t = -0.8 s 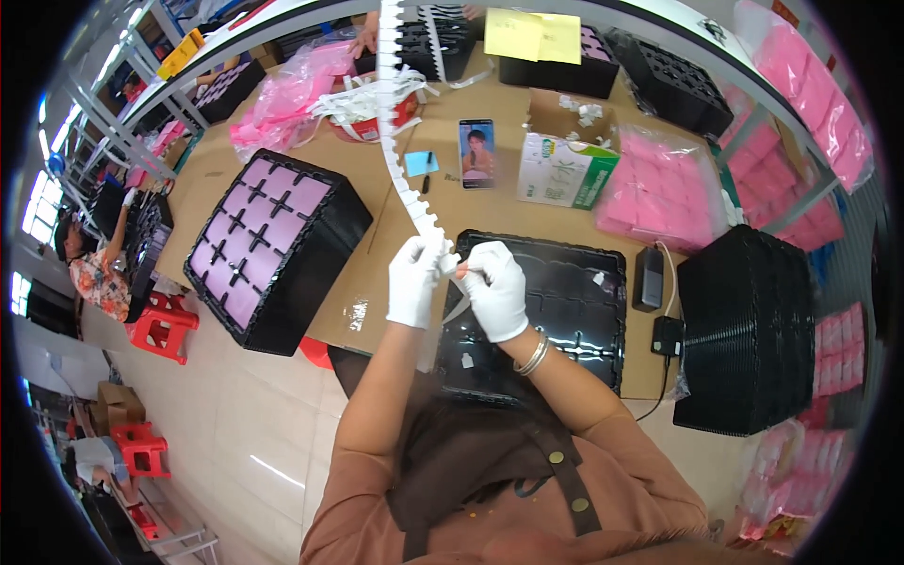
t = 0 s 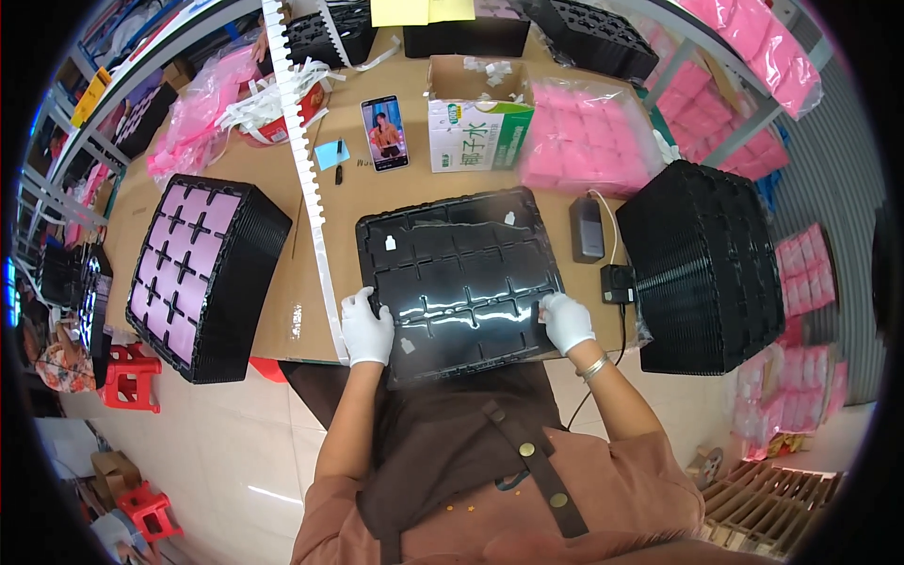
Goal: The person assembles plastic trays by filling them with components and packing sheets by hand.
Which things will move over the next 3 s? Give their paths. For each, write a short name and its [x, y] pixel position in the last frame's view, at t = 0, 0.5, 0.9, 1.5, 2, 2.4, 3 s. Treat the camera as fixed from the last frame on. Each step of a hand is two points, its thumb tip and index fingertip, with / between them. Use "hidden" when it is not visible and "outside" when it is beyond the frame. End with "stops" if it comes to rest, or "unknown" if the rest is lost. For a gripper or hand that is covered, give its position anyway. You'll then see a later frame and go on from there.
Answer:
right hand: [545, 313]/[546, 311] [548, 311]/[549, 311] [552, 312]/[553, 312] [549, 316]/[550, 316] [525, 93]/[522, 93] [521, 211]/[514, 211] [512, 218]/[513, 214]

